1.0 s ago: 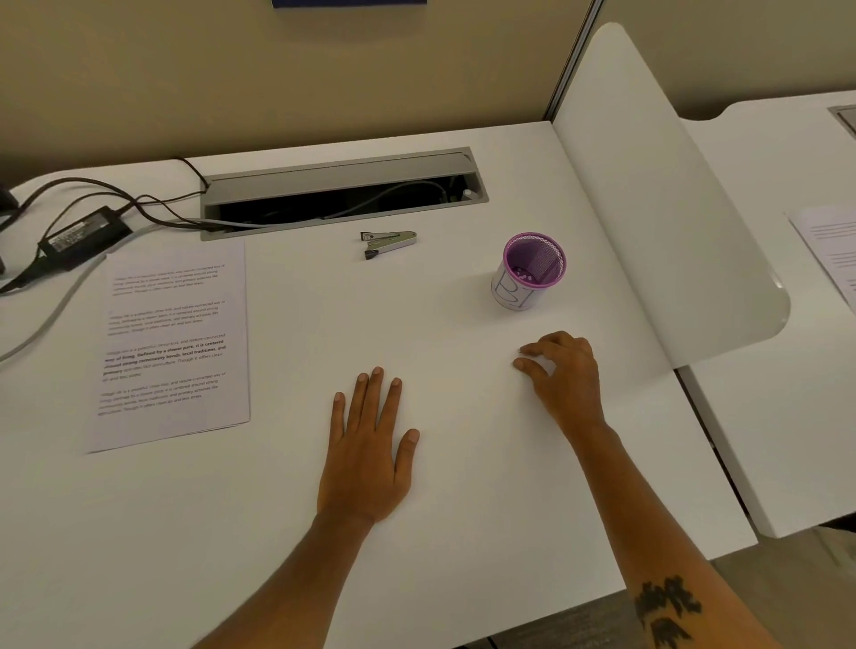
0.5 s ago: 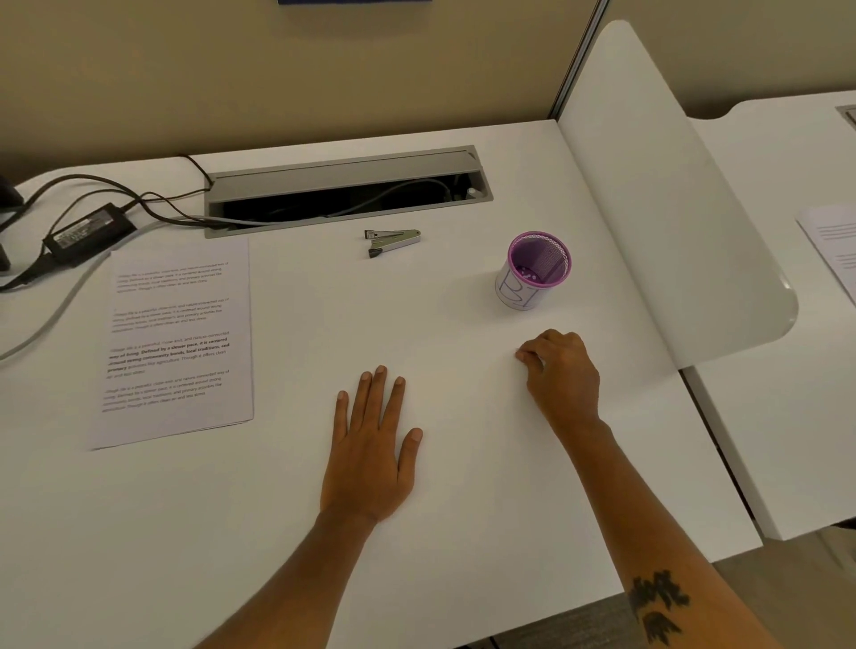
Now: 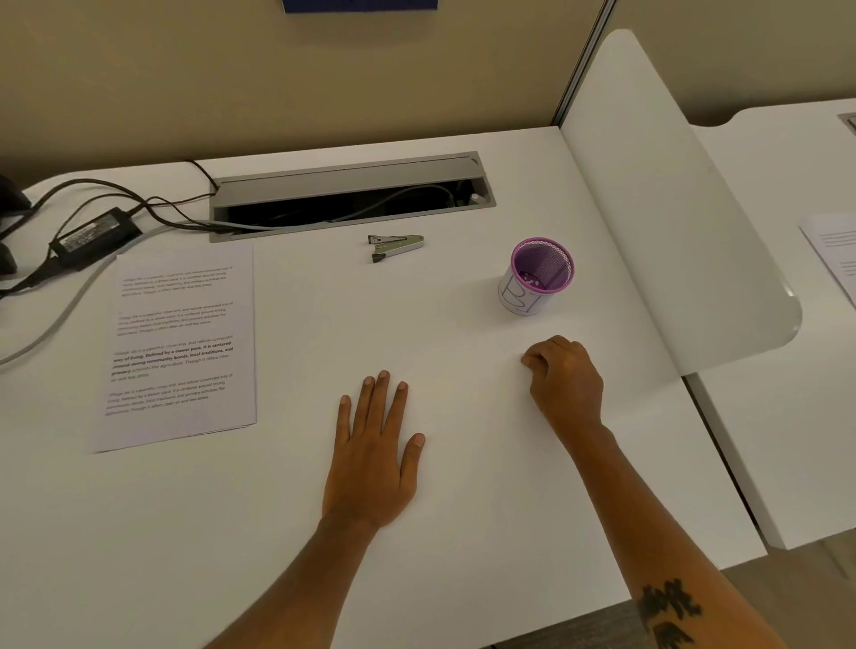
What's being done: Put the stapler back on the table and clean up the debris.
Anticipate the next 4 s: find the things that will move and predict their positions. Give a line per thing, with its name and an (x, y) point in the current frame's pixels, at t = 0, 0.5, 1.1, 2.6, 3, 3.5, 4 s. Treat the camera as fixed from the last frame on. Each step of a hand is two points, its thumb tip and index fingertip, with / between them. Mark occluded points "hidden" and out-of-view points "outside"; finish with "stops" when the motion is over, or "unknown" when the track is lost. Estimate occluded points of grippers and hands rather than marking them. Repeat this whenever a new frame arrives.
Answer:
small metal staple: hidden (519, 351) (523, 344) hidden (566, 268) (546, 245) (551, 262)
right hand: (538, 357)/(532, 360) (531, 360)/(523, 351) (542, 348)/(531, 343) (538, 365)/(530, 368) (581, 271)/(574, 276) (562, 250)/(556, 247) (569, 261)/(566, 259)

